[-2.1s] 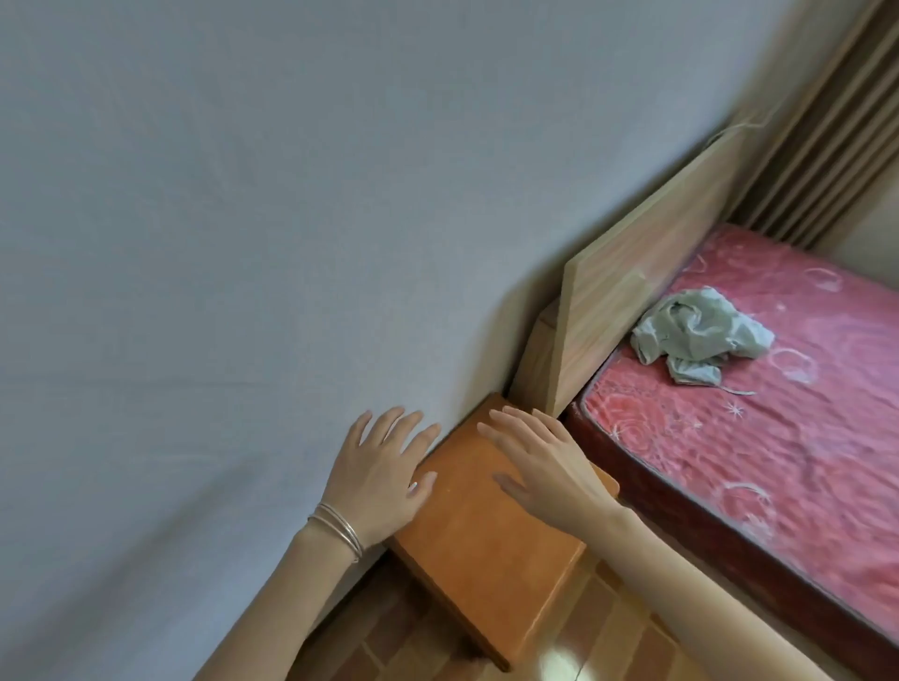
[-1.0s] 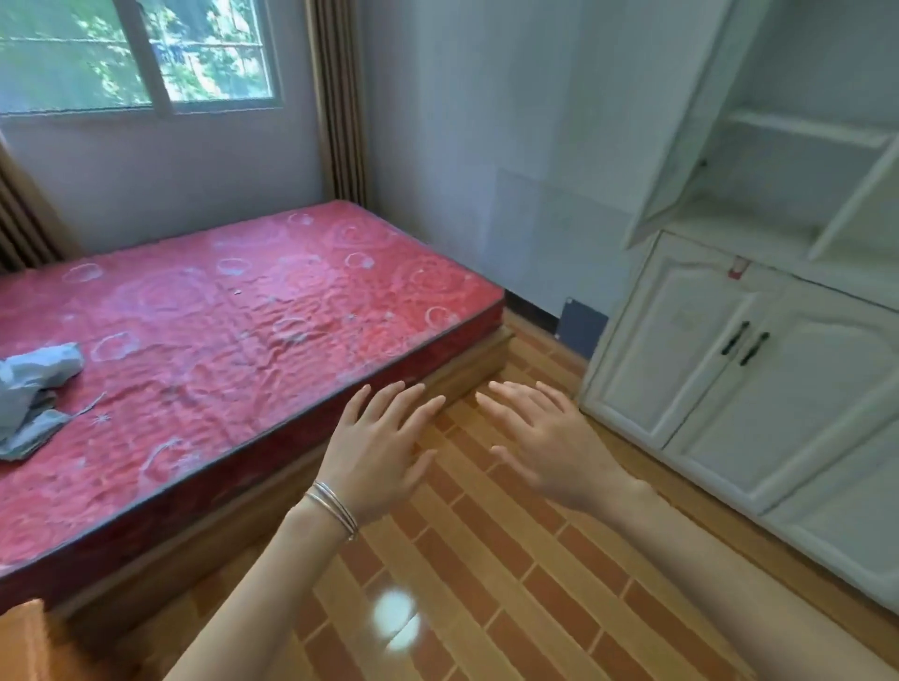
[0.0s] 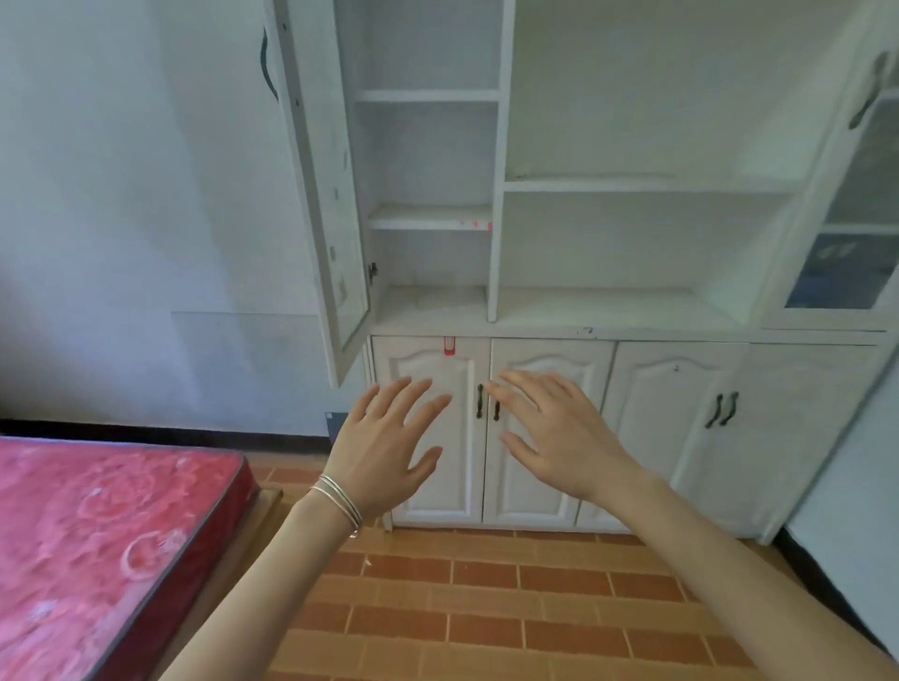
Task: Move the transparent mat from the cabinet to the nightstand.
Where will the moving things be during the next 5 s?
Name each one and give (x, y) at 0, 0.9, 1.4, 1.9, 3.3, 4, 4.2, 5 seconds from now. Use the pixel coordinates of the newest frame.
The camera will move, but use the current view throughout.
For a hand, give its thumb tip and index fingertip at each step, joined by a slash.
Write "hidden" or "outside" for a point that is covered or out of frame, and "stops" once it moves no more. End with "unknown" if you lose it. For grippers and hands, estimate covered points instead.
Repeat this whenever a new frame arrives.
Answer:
transparent L-shaped plastic mat: hidden (448, 289) (448, 289) (448, 289) (448, 316) (447, 338) (444, 355) (420, 582)
left hand: (438, 449)/(439, 404) (479, 317)/(472, 299) (438, 294)/(432, 283) (420, 291)/(416, 282) (415, 313)/(414, 286) (430, 337)/(432, 322) (454, 370)/(443, 340) (442, 586)/(422, 595)
right hand: (504, 429)/(491, 385) (516, 307)/(505, 293) (471, 286)/(463, 275) (454, 289)/(447, 273) (452, 291)/(447, 288) (463, 301)/(461, 302) (461, 315)/(459, 317) (437, 464)/(412, 480)

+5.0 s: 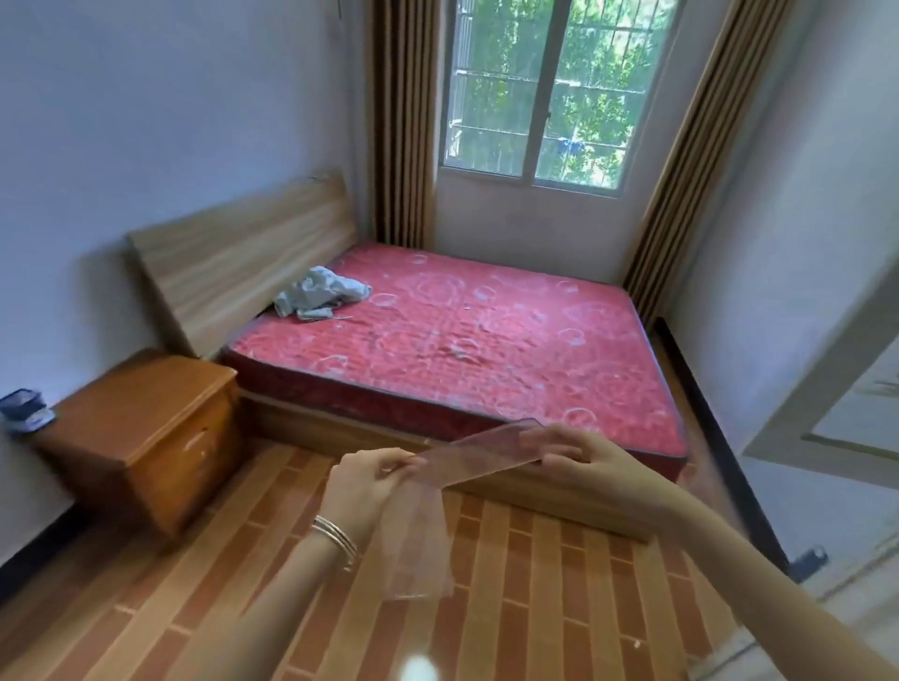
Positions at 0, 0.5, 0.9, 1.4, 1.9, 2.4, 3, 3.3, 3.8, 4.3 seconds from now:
transparent L-shaped plastic mat: (449, 484) (233, 439) (216, 370) (202, 319) (107, 295) (77, 304) (78, 361) (70, 376) (70, 381) (45, 378)
left hand: (421, 470)/(427, 468) (175, 465)/(173, 444) (163, 434)/(166, 417) (159, 362)/(157, 360) (98, 348)/(99, 342) (92, 361)/(91, 348) (108, 417)/(102, 404) (105, 426)/(96, 416) (104, 423)/(88, 424) (105, 424)/(87, 425)
right hand: (531, 456)/(517, 442) (295, 382)/(289, 382) (265, 320)/(263, 319) (226, 283)/(225, 283) (122, 265)/(118, 267) (79, 283)/(75, 283) (70, 339)/(65, 344) (66, 352)/(62, 356) (102, 409)/(85, 408) (69, 405)/(63, 409)

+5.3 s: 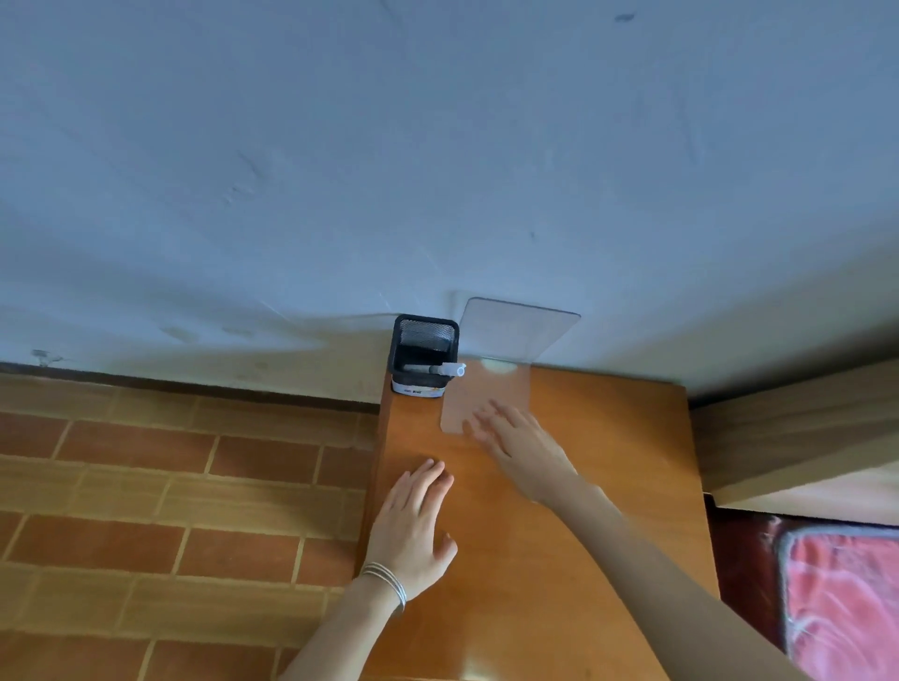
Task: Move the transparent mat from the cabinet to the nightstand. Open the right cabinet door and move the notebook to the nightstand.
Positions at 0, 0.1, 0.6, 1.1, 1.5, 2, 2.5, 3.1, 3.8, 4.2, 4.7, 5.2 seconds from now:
left hand: (455, 541)/(455, 485) (462, 516)/(465, 455) unknown
right hand: (478, 428)/(473, 406) (505, 431)/(498, 404) unknown

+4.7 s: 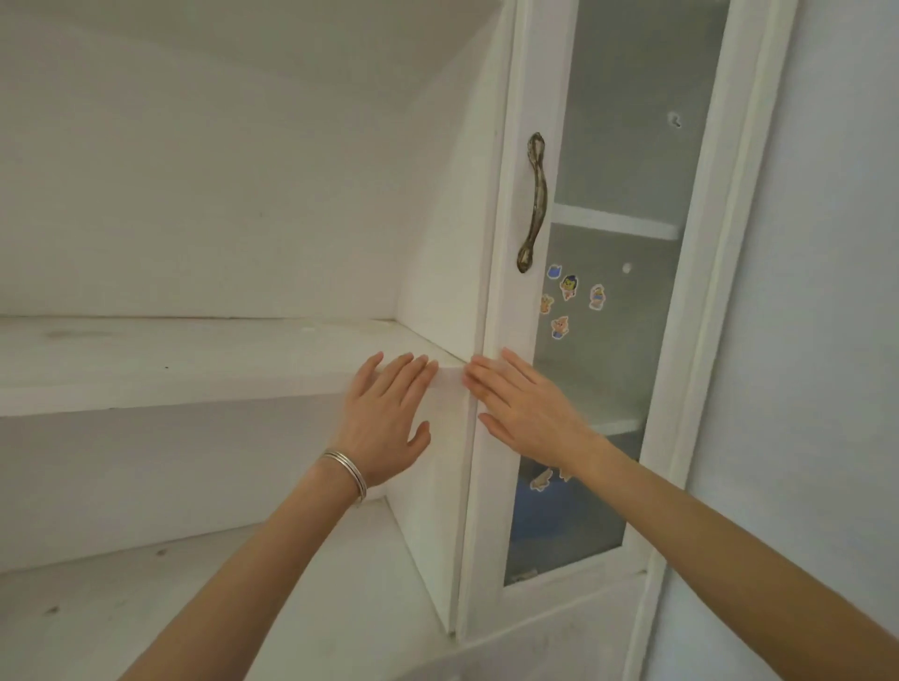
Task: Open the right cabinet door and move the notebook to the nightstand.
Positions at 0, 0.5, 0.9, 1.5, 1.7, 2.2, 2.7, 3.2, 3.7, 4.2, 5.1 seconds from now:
white glass cabinet door with cartoon stickers: (612, 292) (610, 307) (648, 349) (773, 363) (786, 356) (772, 371) (772, 371) (772, 371) (772, 371) (772, 371) hidden
small dark brown notebook: hidden hidden (499, 391) (499, 391) (499, 391) (499, 391) (499, 391) (500, 390) (546, 420) (530, 658) hidden
left hand: (423, 423)/(421, 372) (409, 423)/(420, 370) (429, 431)/(430, 380) (610, 517)/(602, 462) (704, 536)/(696, 480) (673, 558)/(682, 502) (538, 439)/(524, 407) (488, 421)/(491, 399) (500, 433)/(500, 410) outside unknown
right hand: (483, 408)/(474, 370) (493, 404)/(498, 387) (570, 441)/(597, 430) outside/(884, 465) outside outside (646, 437)/(633, 418) (518, 398)/(507, 387) (577, 436)/(566, 428) (580, 644)/(571, 637) unknown

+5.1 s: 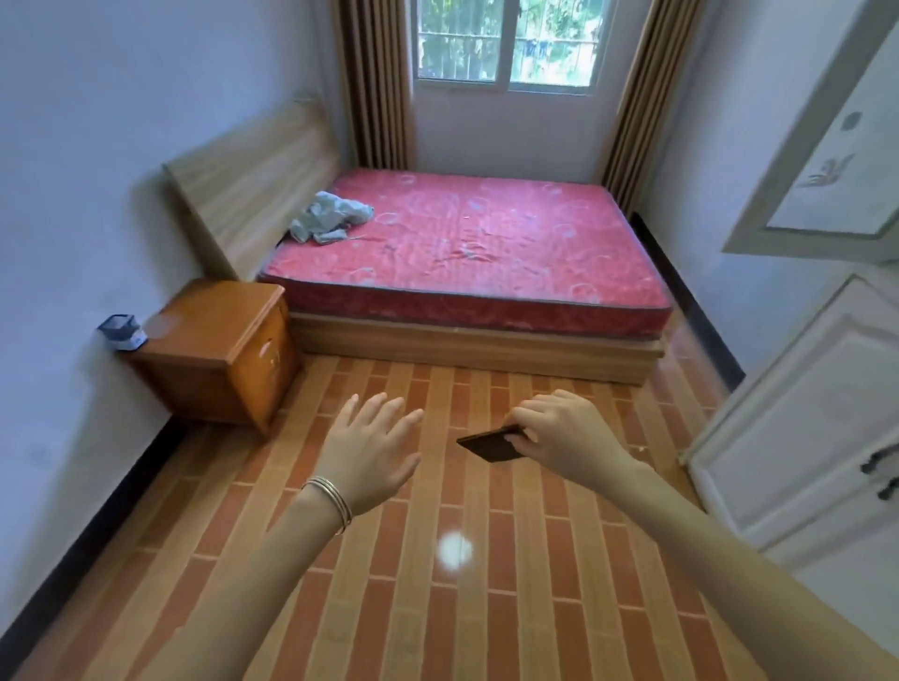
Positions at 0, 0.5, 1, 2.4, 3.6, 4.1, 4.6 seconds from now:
small dark brown notebook: (493, 444) (347, 351) (294, 253) (166, 256) (157, 293) (148, 264) (148, 264)
left hand: (420, 456)/(410, 424) (276, 393)/(268, 389) (252, 293)/(240, 299) (173, 287)/(158, 285) (178, 319)/(166, 314) (157, 291)/(148, 289) (178, 178)/(177, 178)
right hand: (510, 440)/(517, 436) (363, 348)/(363, 344) (307, 253)/(303, 252) (184, 263)/(177, 259) (168, 308)/(162, 308) (166, 276)/(153, 275) (193, 172)/(192, 169)

